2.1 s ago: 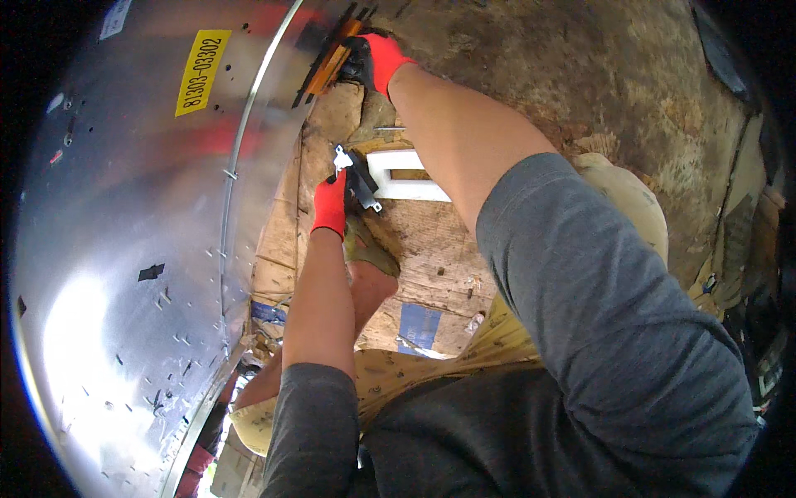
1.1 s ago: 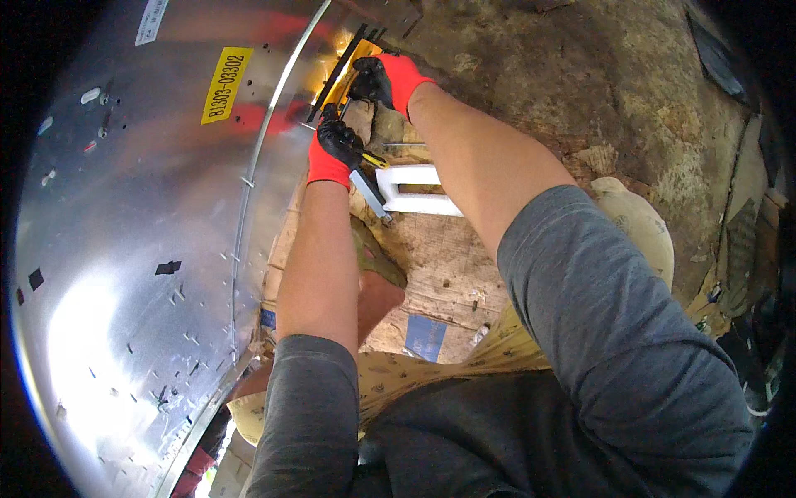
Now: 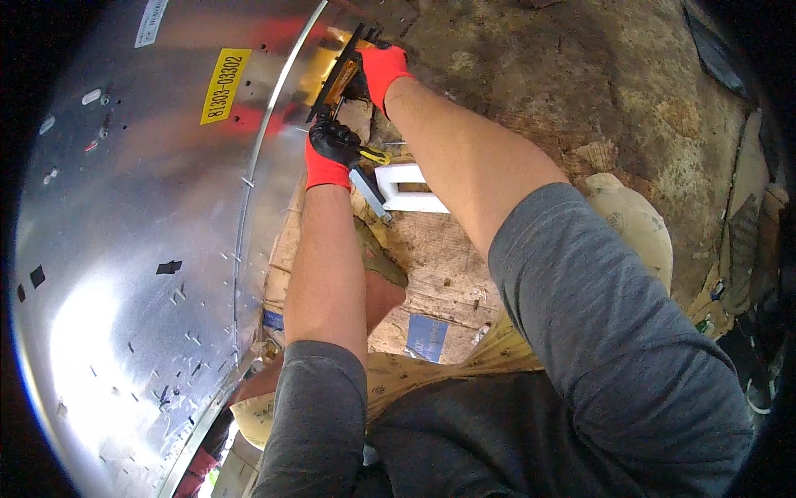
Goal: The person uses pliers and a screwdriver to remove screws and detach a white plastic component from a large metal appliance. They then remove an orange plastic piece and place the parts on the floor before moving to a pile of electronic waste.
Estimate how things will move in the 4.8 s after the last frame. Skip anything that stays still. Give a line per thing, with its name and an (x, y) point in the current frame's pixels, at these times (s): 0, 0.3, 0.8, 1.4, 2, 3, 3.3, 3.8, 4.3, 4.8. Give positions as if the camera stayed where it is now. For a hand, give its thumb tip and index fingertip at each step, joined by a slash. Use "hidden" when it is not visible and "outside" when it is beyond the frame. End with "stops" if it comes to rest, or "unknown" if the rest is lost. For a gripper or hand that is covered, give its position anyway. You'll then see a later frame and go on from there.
orange plastic strip: (341, 77) (347, 72) (346, 72) (358, 68) (352, 75) (351, 73) (354, 71) (357, 78) (350, 82) (326, 114)
metal bracket with black foam edge: (369, 195) (372, 189) (374, 187) (377, 181) (374, 187) (372, 187) (373, 185) (375, 185) (373, 188) (374, 194)
yellow-handled pliers: (372, 154) (377, 153) (379, 154) (381, 154) (375, 159) (374, 160) (374, 157) (377, 160) (373, 162) (374, 177)
left hand: (335, 99)/(337, 119) (325, 111)/(333, 105) (331, 104)/(340, 100) (341, 101)/(346, 98) (335, 102)/(340, 110) (335, 105)/(341, 109) (335, 103)/(341, 106) (340, 104)/(343, 110) (339, 106)/(341, 110) (359, 126)/(359, 117)
right hand: (368, 42)/(373, 43) (365, 43)/(365, 44) (368, 47)/(374, 43) (374, 35)/(378, 27) (375, 31)/(381, 34) (373, 34)/(384, 38) (372, 27)/(380, 27) (369, 36)/(382, 26) (352, 59)/(366, 42) (339, 137)/(338, 122)

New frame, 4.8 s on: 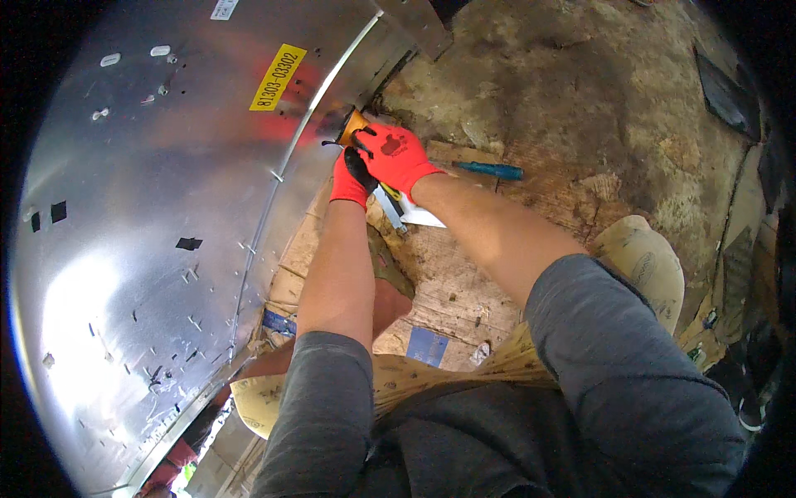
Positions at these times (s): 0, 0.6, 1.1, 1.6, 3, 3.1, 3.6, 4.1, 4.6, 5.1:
orange plastic strip: (353, 128) (358, 140) (361, 146) (366, 149) (435, 72) (435, 74) (399, 72) (410, 65) (449, 79) (460, 85)
metal bracket with black foam edge: (389, 209) (395, 215) (395, 218) (394, 204) hidden hidden (369, 226) (371, 216) (394, 198) (387, 206)
yellow-handled pliers: (391, 193) (395, 201) (395, 208) (392, 214) (422, 195) (425, 184) (391, 175) (375, 190) hidden hidden
left hand: (381, 144)/(382, 136) (358, 150)/(373, 140) (358, 158)/(365, 154) (354, 161)/(364, 165) (370, 88)/(426, 91) (373, 92)/(410, 90) (364, 108)/(375, 92) (360, 119)/(377, 117) (394, 191)/(383, 206) (377, 195)/(379, 200)
right hand: (365, 151)/(365, 137) (375, 166)/(369, 152) (377, 177)/(371, 162) (385, 180)/(376, 164) (492, 23)/(466, 27) (493, 22)/(465, 26) outside/(448, 12) (465, 22)/(455, 26) (471, 48)/(464, 40) (474, 50)/(471, 41)

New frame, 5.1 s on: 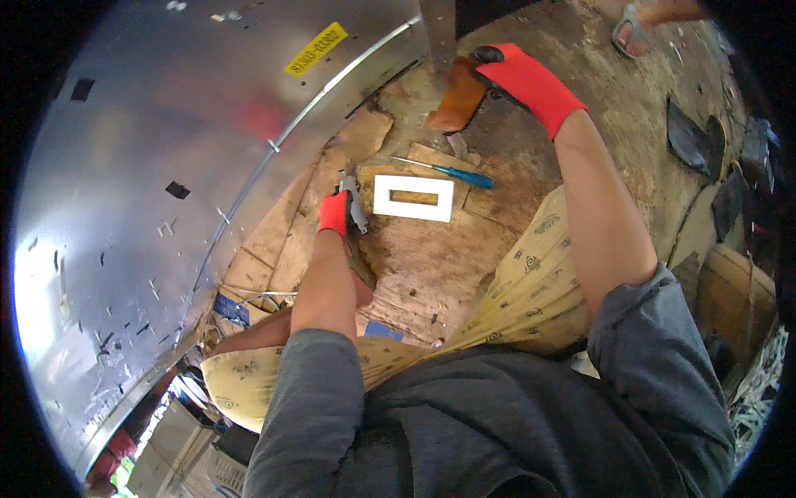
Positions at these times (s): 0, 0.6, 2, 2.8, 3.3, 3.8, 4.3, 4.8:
orange plastic strip: (459, 96) (443, 107) (487, 107) (449, 138) (467, 142) (482, 130) (466, 135) (466, 146)
metal bracket with black foam edge: (353, 202) (405, 186) (437, 203) (422, 232) (416, 221) (441, 234) (445, 229) (403, 240)
yellow-handled pliers: hidden hidden (371, 193) hidden hidden (380, 213) (384, 214) (374, 209)
teal-handled screwdriver: (451, 172) (451, 172) (451, 172) (451, 172) (459, 189) (470, 231) (473, 219) (461, 211)
left hand: (346, 189)/(346, 196) (415, 198)/(404, 167) (425, 204)/(420, 185) (435, 224)/(431, 210) (421, 219)/(412, 213) (427, 234)/(429, 226) (428, 230)/(432, 224) (424, 235)/(421, 224)
right hand: (480, 70)/(477, 62) (464, 73)/(459, 60) (507, 67)/(503, 56) (467, 87)/(463, 77) (481, 106)/(476, 102) (499, 103)/(494, 84) (483, 109)/(478, 82) (475, 113)/(468, 97)

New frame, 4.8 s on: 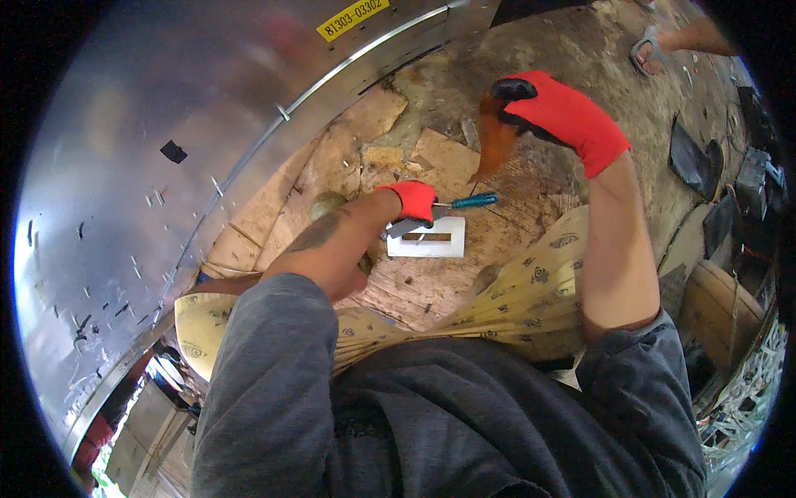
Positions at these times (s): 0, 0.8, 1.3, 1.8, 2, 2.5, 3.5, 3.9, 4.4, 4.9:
orange plastic strip: (495, 138) (457, 176) (487, 177) (504, 181) (520, 159) (517, 157) (508, 152) (511, 145) (517, 139) (525, 137)
metal bracket with black foam edge: (405, 225) (401, 165) (428, 164) (446, 165) (464, 128) (462, 127) (455, 125) (461, 112) (468, 102) (478, 98)
yellow-handled pliers: (379, 191) (363, 179) (317, 185) (342, 189) (353, 191) (360, 190) (376, 187) (366, 194) (361, 189) (357, 185)
teal-handled screwdriver: (468, 202) hidden hidden hidden hidden hidden hidden hidden (573, 123) (579, 125)
bunch of small metal screws: hidden (402, 110) (324, 120) (341, 143) (351, 158) (393, 146) (362, 158) (356, 137) (401, 160) (408, 156)
left hand: (428, 222)/(424, 211) (409, 138)/(421, 144) (344, 132)/(348, 137) (351, 155)/(339, 158) (347, 151)/(353, 153) (397, 154)/(393, 150) (361, 136)/(375, 137) (367, 145)/(376, 144) (399, 167)/(394, 155) (400, 164)/(398, 156)
right hand: (510, 107)/(501, 90) (458, 150)/(454, 149) (482, 143)/(474, 130) (501, 144)/(489, 127) (525, 116)/(514, 102) (522, 114)/(511, 107) (512, 110)/(502, 98) (518, 103)/(508, 93) (527, 95)/(517, 89) (536, 96)/(525, 88)

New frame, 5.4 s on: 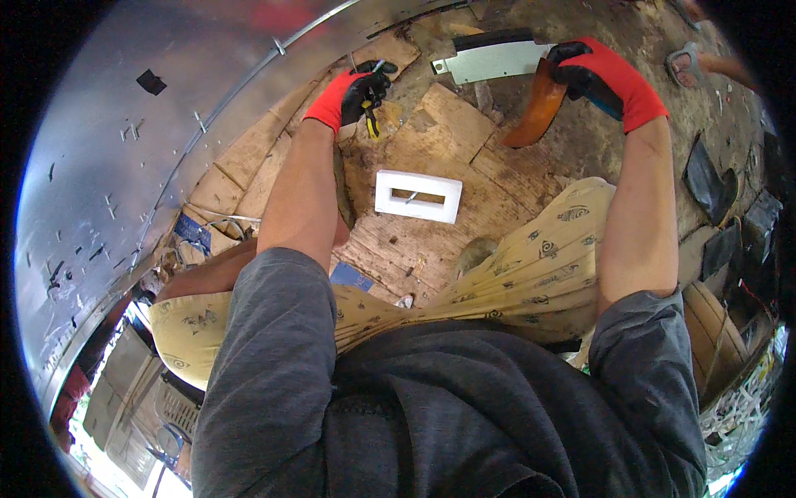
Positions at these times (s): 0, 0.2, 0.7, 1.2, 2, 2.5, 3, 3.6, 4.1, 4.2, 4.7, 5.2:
orange plastic strip: (540, 107) (537, 107) (536, 107) (531, 106) (530, 107) (527, 106) (527, 102) (529, 105) (509, 94) (511, 96) (514, 94) (519, 99)
metal bracket with black foam edge: (493, 59) (489, 59) (488, 60) (483, 60) (482, 61) (475, 60) (475, 57) (482, 58) (467, 46) (467, 48) (466, 48) (471, 52)
yellow-handled pliers: (371, 121) (369, 137) (376, 156) (341, 145) (353, 126) (364, 110) (363, 109) (370, 149) (381, 121) (381, 125) (392, 143) (341, 140)
teal-handled screwdriver: (608, 110) (604, 106) (603, 105) (599, 104) (599, 103) (595, 101) (595, 99) (600, 104) (588, 103) stops
bunch of small metal screws: (377, 67) (378, 87) (385, 121) (398, 123) (398, 106) (352, 63) (394, 56) (401, 115) (412, 70) (417, 80) (416, 112) (391, 193)
left hand: (380, 75)/(391, 77) (382, 92)/(392, 94) (392, 109)/(401, 113) (397, 131)/(392, 114) (393, 111)/(391, 105) (346, 59)/(374, 53) (393, 68)/(405, 76) (415, 119)/(418, 128) (413, 82)/(422, 88) (412, 93)/(423, 96) (429, 104)/(440, 116) (385, 195)/(395, 169)
right hand: (561, 61)/(554, 54) (557, 62)/(549, 55) (554, 64)/(546, 56) (552, 65)/(544, 57) (553, 61)/(545, 55) (546, 58)/(535, 53) (546, 56)/(537, 51) (552, 59)/(541, 54) (536, 53)/(525, 45) (533, 54)/(523, 46) (540, 49)/(530, 44) (539, 55)/(528, 57)

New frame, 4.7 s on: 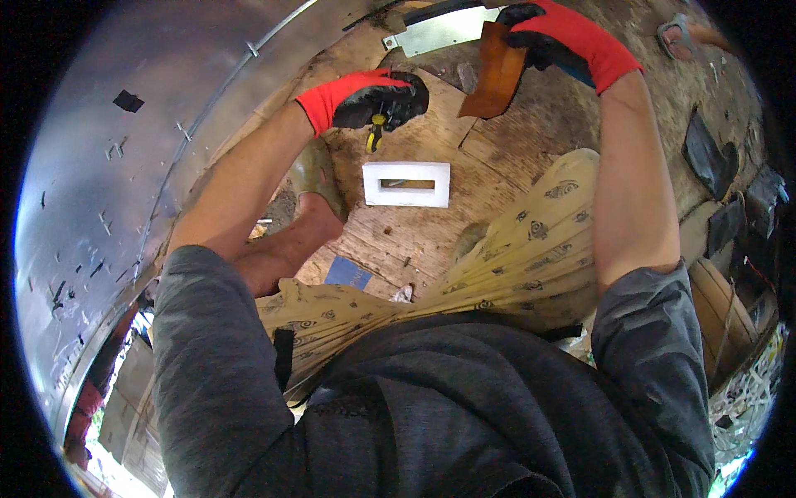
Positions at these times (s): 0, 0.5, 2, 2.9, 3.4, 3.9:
orange plastic strip: (498, 72) (502, 77) (497, 69) (514, 69) (560, 72) (583, 37)
metal bracket with black foam edge: (443, 29) (449, 33) (442, 25) (466, 22) (539, 5) (633, 14)
yellow-handled pliers: (376, 132) (329, 133) (369, 123) (410, 129) (363, 28) hidden
white rectangular slotted frame: (407, 184) (409, 183) (458, 128) (457, 127) (445, 18) (430, 45)
bunch of small metal screws: (398, 98) (383, 182) (442, 147) hidden hidden hidden
left hand: (411, 89)/(424, 100) (377, 185)/(385, 158) (435, 155)/(438, 140) (459, 154)/(461, 144) (436, 45)/(431, 29) (361, 12)/(366, 14)
right hand: (520, 24)/(510, 20) (519, 30)/(509, 33) (522, 24)/(517, 20) (532, 37)/(524, 27) (589, 52)/(588, 41) (626, 91)/(614, 75)

